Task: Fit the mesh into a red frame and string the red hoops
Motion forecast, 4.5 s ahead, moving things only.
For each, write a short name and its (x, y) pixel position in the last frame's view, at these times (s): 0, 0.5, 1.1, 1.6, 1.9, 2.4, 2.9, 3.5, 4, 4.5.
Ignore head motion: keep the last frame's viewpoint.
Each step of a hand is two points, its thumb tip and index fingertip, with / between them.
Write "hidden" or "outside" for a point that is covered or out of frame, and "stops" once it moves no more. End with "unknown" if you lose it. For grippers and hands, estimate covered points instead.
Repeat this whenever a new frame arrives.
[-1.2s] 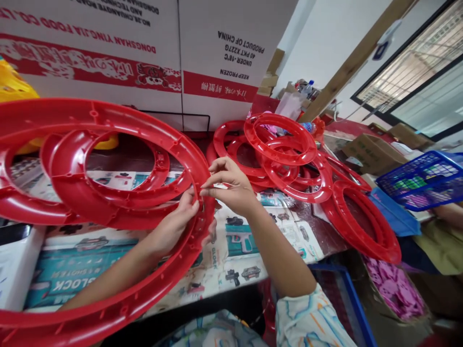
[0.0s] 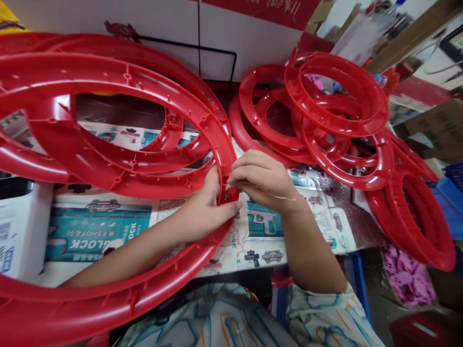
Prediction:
large red plastic ring frame: (128, 79) (135, 43) (111, 56) (134, 51) (138, 39) (156, 76) (160, 67) (168, 86) (117, 59) (12, 19)
thin wire light string: (271, 196) (279, 207) (284, 205) (283, 202) (280, 199) (284, 205) (283, 225) (280, 216) (264, 188) (198, 235)
left hand: (244, 199)/(237, 173) (241, 202)/(239, 175) (251, 202)/(245, 183) (240, 195)/(240, 185) (239, 194)/(242, 183) (244, 203)/(240, 192) (236, 207)/(244, 188) (240, 202)/(241, 187) (225, 182)/(223, 166) (210, 165)/(207, 142)
right hand: (231, 180)/(230, 186) (237, 183)/(233, 191) (237, 185)/(230, 190) (237, 188)/(236, 192) (238, 185)/(236, 189) (238, 188)/(236, 192) (235, 197)/(241, 200) (235, 185)/(224, 189) (234, 182)/(237, 179) (201, 260)/(207, 250)

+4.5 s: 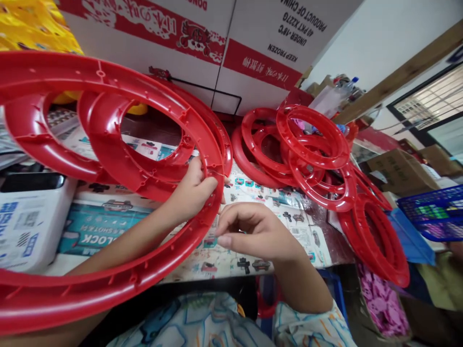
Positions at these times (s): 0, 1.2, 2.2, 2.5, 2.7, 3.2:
large red plastic ring frame: (123, 83) (163, 101) (163, 103) (163, 103) (149, 98) (173, 109)
thin wire light string: (216, 227) (247, 215) (289, 198) (271, 190) (242, 188) (238, 196)
left hand: (219, 179)/(218, 162) (240, 205)/(225, 180) unknown
right hand: (218, 242)/(220, 237) (244, 215)/(235, 225) (398, 182)/(364, 207) (300, 201)/(296, 195) (253, 204)/(246, 211) (250, 196)/(242, 203)

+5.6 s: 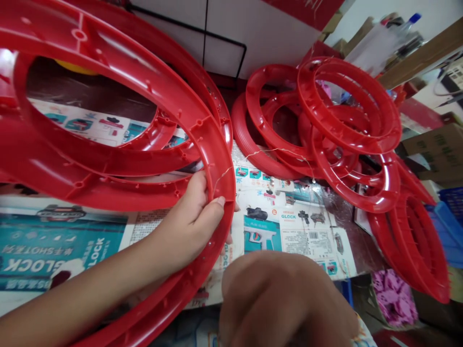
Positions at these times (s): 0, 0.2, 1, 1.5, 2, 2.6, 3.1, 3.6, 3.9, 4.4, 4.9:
large red plastic ring frame: (134, 67) (123, 67) (72, 41) (58, 32) (96, 44) (140, 58) (133, 60) (140, 86) (144, 108) (148, 110) (153, 116)
thin wire light string: (260, 151) (259, 159) (243, 201) (243, 189) (263, 190) (281, 198) (278, 195) (278, 202) (273, 199) (270, 207) (278, 201)
left hand: (225, 193)/(224, 187) (226, 194)/(227, 181) (229, 204)/(213, 169) (229, 211)/(218, 178) unknown

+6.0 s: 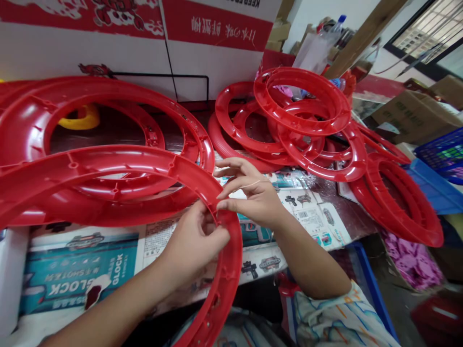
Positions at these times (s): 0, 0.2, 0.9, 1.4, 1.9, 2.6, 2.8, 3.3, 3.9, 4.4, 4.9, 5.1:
large red plastic ring frame: (137, 159) (138, 161) (138, 163) (145, 167) (149, 167) (134, 162) (138, 166) (142, 166) (100, 142) (53, 118) (123, 138) (147, 138)
thin wire light string: (246, 186) (246, 191) (246, 195) (251, 199) (255, 201) (275, 201) (278, 210) (274, 212) (243, 174) (189, 133) (193, 127) (207, 118)
left hand: (230, 224)/(229, 206) (231, 238)/(234, 220) (230, 218)/(227, 207) (237, 240)/(242, 227) (237, 218)/(231, 212) (236, 223)/(228, 219) (240, 225)/(232, 222) (240, 224)/(237, 215) (203, 179)/(198, 174) (170, 156)/(166, 155) (162, 149)/(151, 143) (182, 188)/(177, 148)
right hand: (213, 209)/(218, 202) (214, 210)/(217, 206) (212, 210)/(219, 204) (214, 211)/(221, 209) (214, 210)/(219, 209) (223, 206)/(224, 213) (225, 209)/(228, 217) (225, 203)/(229, 208) (203, 175)/(222, 182) (183, 220)/(198, 218) (191, 211)/(200, 223) (190, 206)/(195, 208)

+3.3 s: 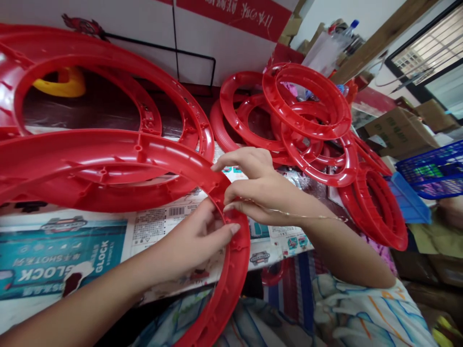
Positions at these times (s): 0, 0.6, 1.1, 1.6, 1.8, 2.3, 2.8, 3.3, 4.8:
large red plastic ring frame: (141, 149) (95, 116) (35, 79) (123, 115) (150, 119) (159, 119) (176, 127) (166, 130) (145, 141)
thin wire light string: (275, 211) (249, 170) (197, 120) (201, 114) (217, 106) (228, 105) (241, 108) (253, 149) (257, 213)
left hand: (240, 220)/(236, 211) (207, 171)/(201, 166) (174, 143)/(169, 140) (165, 134)/(153, 125) (183, 178)/(183, 135) (207, 197)/(190, 128) (214, 215)/(222, 171) (226, 206)/(222, 180) (235, 235)/(235, 214)
right hand: (227, 198)/(230, 203) (208, 168)/(226, 176) (181, 212)/(195, 210) (190, 203)/(197, 216) (189, 198)/(193, 200) (191, 187)/(195, 186) (204, 185)/(209, 182) (205, 184)/(212, 184) (209, 200)/(215, 199)

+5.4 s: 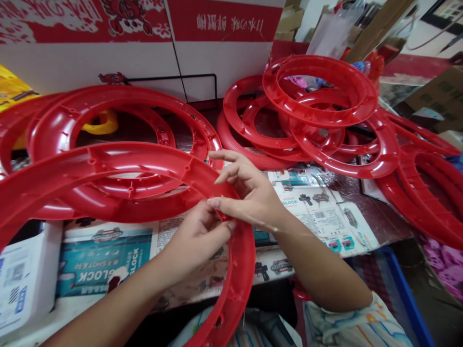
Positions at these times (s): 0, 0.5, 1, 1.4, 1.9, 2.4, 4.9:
large red plastic ring frame: (141, 158) (152, 167) (156, 171) (173, 173) (190, 176) (191, 178) (196, 178)
thin wire light string: (260, 224) (274, 238) (282, 226) (275, 208) (284, 228) (290, 243) (245, 235)
left hand: (242, 218)/(234, 212) (250, 236)/(249, 225) (261, 248)/(252, 240) (261, 243)/(254, 237) (246, 249)/(246, 251) (247, 249)/(248, 253) (251, 258)/(246, 265)
right hand: (209, 204)/(214, 190) (217, 211)/(221, 212) (224, 211)/(229, 215) (233, 203)/(235, 210) (239, 202)/(243, 211) (238, 211)/(240, 219) (237, 208)/(246, 227)

